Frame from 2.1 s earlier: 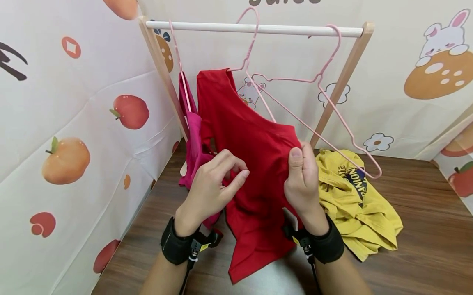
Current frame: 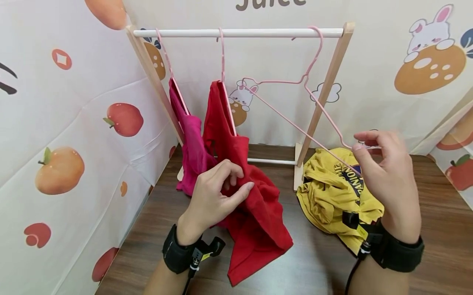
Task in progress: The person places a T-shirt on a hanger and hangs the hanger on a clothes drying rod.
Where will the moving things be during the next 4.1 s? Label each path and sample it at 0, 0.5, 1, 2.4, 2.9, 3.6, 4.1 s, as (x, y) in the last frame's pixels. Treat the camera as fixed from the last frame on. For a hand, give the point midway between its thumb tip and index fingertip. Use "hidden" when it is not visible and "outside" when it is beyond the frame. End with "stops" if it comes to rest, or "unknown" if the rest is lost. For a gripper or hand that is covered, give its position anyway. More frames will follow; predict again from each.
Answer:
pink wire hanger: (307, 101) (308, 101) (330, 82) (364, 77) (363, 76) (375, 74) (387, 73)
yellow printed T-shirt: (338, 193) (338, 193) (338, 193) (338, 193) (338, 193) (361, 197) (368, 197)
left hand: (245, 184) (251, 186) (271, 201) (319, 188) (319, 177) (333, 168) (318, 156)
right hand: (356, 142) (347, 147) (372, 146) (421, 163) (419, 160) (425, 163) (433, 170)

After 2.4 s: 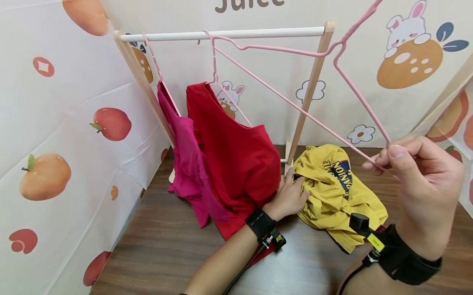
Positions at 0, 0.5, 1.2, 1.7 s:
pink wire hanger: (329, 74) (327, 73) (338, 71) (347, 69)
left hand: (308, 184) (307, 174) (317, 165) (300, 152)
right hand: (392, 155) (390, 153) (396, 155) (402, 161)

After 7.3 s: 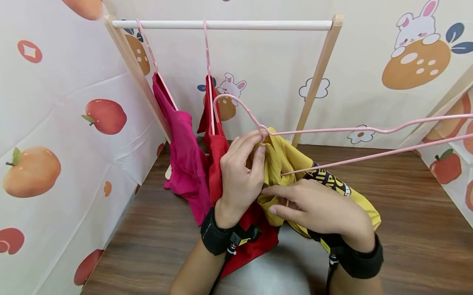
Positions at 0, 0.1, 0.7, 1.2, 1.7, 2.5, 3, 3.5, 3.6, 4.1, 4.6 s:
pink wire hanger: (292, 143) (291, 143) (288, 141) (292, 143) (289, 136) (289, 139) (289, 141) (284, 139) (284, 139) (287, 147) (297, 157)
yellow printed T-shirt: (314, 187) (314, 187) (314, 193) (319, 189) (326, 181) (340, 184) (338, 186) (334, 185) (334, 185) (335, 190) (340, 191)
left hand: (267, 139) (265, 138) (266, 137) (268, 139) (270, 140) (267, 140) (268, 143) (260, 140) (260, 139) (265, 149) (277, 162)
right hand: (267, 205) (270, 206) (321, 176) (348, 149) (384, 133) (433, 138) (431, 140) (415, 147) (417, 147) (423, 143) (427, 149)

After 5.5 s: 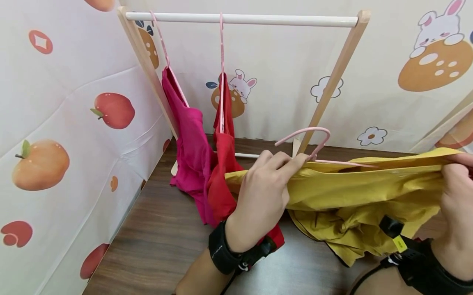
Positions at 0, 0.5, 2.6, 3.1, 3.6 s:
pink wire hanger: (316, 160) (322, 161) (372, 129) (434, 75) hidden
yellow printed T-shirt: (358, 197) (349, 197) (374, 207) (370, 166) hidden
left hand: (295, 166) (300, 165) (278, 148) (266, 139) unknown
right hand: (459, 156) (396, 156) unknown

